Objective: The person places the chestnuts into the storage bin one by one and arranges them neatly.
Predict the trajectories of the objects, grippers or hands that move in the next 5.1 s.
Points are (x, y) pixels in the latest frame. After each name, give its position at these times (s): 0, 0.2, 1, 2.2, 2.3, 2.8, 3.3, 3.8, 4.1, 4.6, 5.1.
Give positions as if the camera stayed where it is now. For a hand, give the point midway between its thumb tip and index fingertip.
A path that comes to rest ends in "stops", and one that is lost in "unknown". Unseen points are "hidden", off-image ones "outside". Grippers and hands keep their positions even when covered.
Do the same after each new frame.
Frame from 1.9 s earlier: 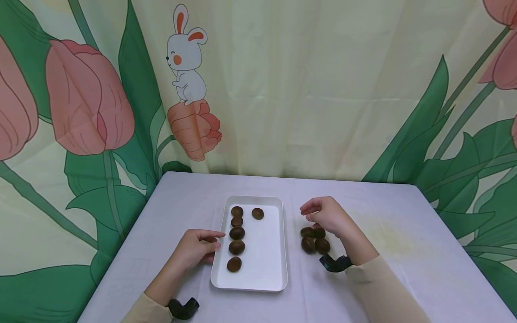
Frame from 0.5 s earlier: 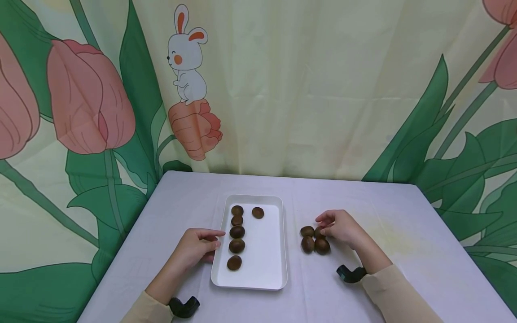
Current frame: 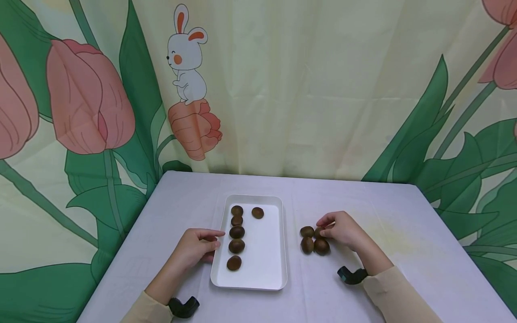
brown chestnut: (320, 232) (320, 232) (314, 226) (269, 216) (267, 215) (256, 217) (254, 219) (256, 222) stops
right hand: (323, 233) (323, 233) (316, 224) (272, 215) (269, 214) (259, 216) (256, 219) (258, 221) (261, 222) (262, 220) (266, 216)

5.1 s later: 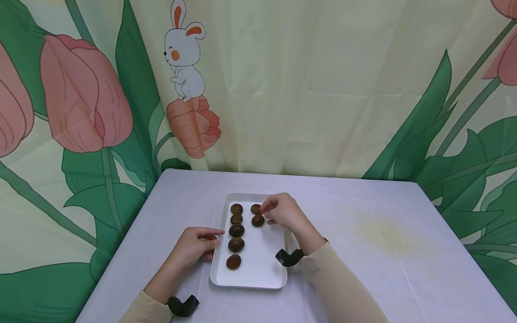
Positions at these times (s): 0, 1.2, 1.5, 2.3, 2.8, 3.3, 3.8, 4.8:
brown chestnut: (321, 244) (321, 244) (321, 244) (321, 246) (322, 248) (323, 248) (320, 241) (285, 232)
right hand: (266, 215) (304, 222) (313, 224) (325, 240) (325, 245) (327, 246) (324, 240) (289, 230)

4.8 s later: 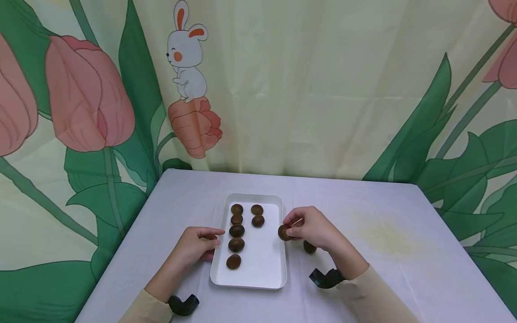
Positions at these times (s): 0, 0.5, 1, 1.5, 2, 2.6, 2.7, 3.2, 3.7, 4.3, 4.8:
brown chestnut: (285, 232) (267, 228) (259, 230) stops
right hand: (289, 231) (270, 226) (261, 229) (259, 232) (260, 231) (262, 227) (263, 227) (271, 223) (286, 219) (303, 220) (313, 222)

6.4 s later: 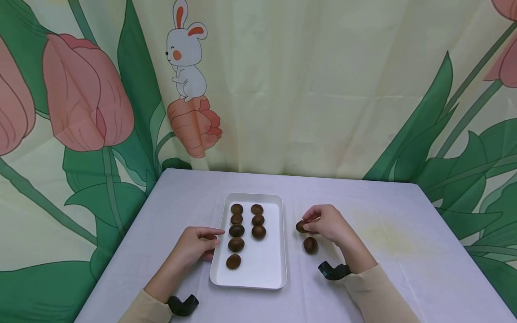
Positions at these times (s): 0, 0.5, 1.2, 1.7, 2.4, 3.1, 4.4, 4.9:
brown chestnut: (303, 226) (295, 227) (279, 232) (268, 237) (258, 244) stops
right hand: (307, 226) (299, 227) (283, 231) (272, 236) (261, 243) (262, 246) (265, 244) (269, 243)

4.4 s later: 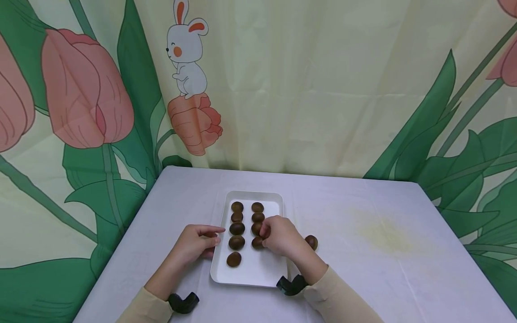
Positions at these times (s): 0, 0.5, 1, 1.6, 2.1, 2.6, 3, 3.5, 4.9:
brown chestnut: (311, 242) (311, 242) (311, 242) (311, 242) (311, 242) (311, 243) (312, 245) (313, 247) (293, 249)
right hand: (266, 243) (269, 241) (272, 234) (292, 229) (311, 230) (313, 234) (313, 240) (315, 244) (297, 248)

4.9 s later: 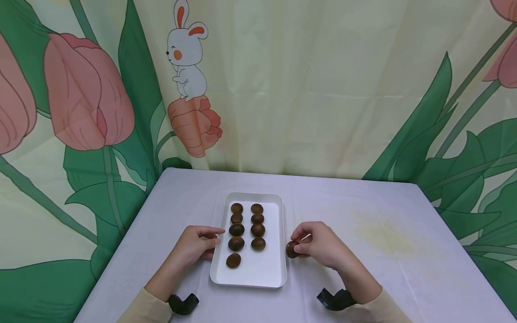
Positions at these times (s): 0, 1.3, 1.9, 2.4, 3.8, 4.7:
brown chestnut: (292, 249) (258, 257) stops
left hand: (225, 239) (224, 238) (225, 238) (224, 239) (224, 239) (216, 231)
right hand: (296, 249) (261, 256) (259, 259) (263, 258) (267, 257) (279, 238)

